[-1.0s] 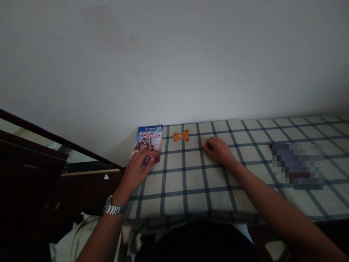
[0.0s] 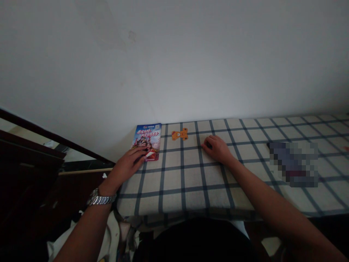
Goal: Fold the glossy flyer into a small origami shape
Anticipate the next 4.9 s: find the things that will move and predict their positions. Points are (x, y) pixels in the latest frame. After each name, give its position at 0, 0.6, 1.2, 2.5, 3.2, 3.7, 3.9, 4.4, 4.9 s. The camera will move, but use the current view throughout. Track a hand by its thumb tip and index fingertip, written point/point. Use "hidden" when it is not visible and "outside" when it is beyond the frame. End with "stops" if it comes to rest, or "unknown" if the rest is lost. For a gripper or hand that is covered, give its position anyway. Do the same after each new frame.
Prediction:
glossy colorful flyer: (146, 142) (146, 141) (146, 141) (196, 150) stops
left hand: (146, 159)/(149, 154) (145, 156)/(146, 156) (139, 149)/(138, 148) (206, 172)/(206, 166) (189, 150)/(189, 141) (189, 150)/(189, 141) (188, 150)/(189, 140) (190, 157)/(193, 151) (193, 174)/(196, 156)
right hand: (203, 145)/(206, 147) (203, 145)/(206, 147) (202, 145)/(206, 147) (206, 144)/(204, 138) (206, 146)/(203, 141) (206, 152)/(202, 144) stops

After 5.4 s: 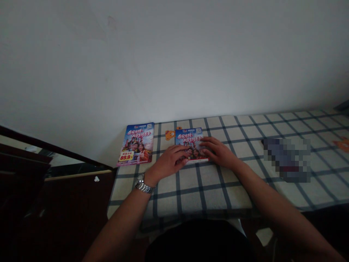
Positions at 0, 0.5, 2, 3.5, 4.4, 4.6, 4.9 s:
glossy colorful flyer: (191, 148) (191, 147) (193, 155) (193, 158) stops
left hand: (188, 160)/(189, 159) (186, 156)/(189, 156) (185, 154)/(187, 150) (184, 155)/(183, 147) (181, 154)/(180, 149) stops
right hand: (204, 152)/(199, 147) (204, 159)/(200, 152) (203, 151)/(204, 152) (203, 153)/(201, 145) stops

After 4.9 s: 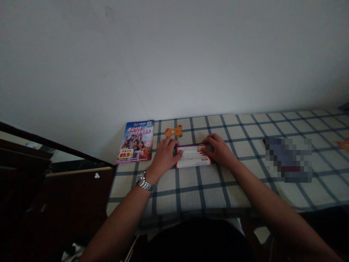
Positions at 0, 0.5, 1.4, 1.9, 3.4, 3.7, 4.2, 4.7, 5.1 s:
left hand: (180, 151)/(179, 147) (180, 151)/(179, 148) (180, 151)/(179, 147) (180, 151)/(178, 147) (180, 151)/(178, 147) (180, 151)/(178, 148) (181, 151)/(182, 146) (183, 153)/(186, 152) (186, 156)/(188, 153)

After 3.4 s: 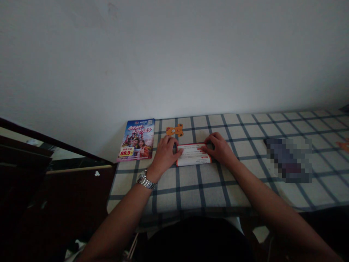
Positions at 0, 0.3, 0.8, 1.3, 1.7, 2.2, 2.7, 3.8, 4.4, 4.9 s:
left hand: (181, 150)/(178, 146) (181, 150)/(178, 146) (181, 150)/(183, 145) (183, 152)/(187, 151) (187, 155)/(188, 152) (190, 158)/(192, 152) (189, 159)/(193, 152) (191, 161)/(193, 152) (192, 162)/(193, 151) (192, 163)/(193, 151)
right hand: (203, 147)/(205, 144) (203, 147)/(205, 144) (204, 147)/(205, 144) (203, 147)/(205, 145) (203, 147)/(205, 144) (203, 147)/(204, 146) (204, 145)/(204, 146) (199, 160)/(196, 154) (198, 161)/(196, 155) (197, 163)/(196, 155)

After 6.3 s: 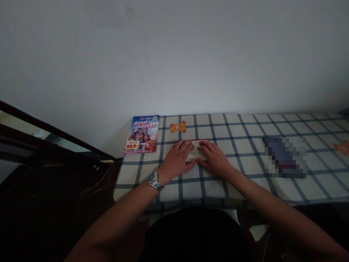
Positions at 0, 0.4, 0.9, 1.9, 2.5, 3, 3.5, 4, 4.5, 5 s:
left hand: (194, 160)/(195, 147) (194, 160)/(195, 147) (193, 159)/(195, 147) (193, 159)/(195, 147) (193, 158)/(193, 145) (190, 149)/(188, 143) (188, 147)/(187, 146) (185, 146)/(188, 144) (185, 149)/(188, 143) (186, 150)/(188, 143)
right hand: (198, 159)/(197, 150) (198, 159)/(196, 150) (201, 159)/(197, 150) (204, 160)/(199, 149) (203, 159)/(198, 148) (203, 149)/(194, 141) (200, 147)/(196, 144) stops

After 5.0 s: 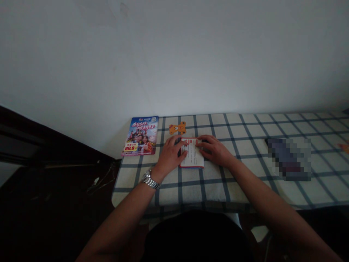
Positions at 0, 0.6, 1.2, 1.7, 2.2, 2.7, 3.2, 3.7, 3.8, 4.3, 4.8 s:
left hand: (185, 151)/(187, 145) (195, 162)/(199, 157) (196, 162)/(200, 155) (195, 163)/(201, 155) (196, 163)/(201, 155) (197, 164)/(202, 154) stops
right hand: (201, 151)/(196, 147) (201, 151)/(196, 147) (202, 151)/(196, 147) (202, 151)/(197, 147) (203, 150)/(197, 147) (203, 149)/(200, 148) (203, 149)/(203, 149) (203, 149)/(203, 149) (203, 148)/(203, 148) (203, 147)/(202, 147) (203, 142)/(201, 141)

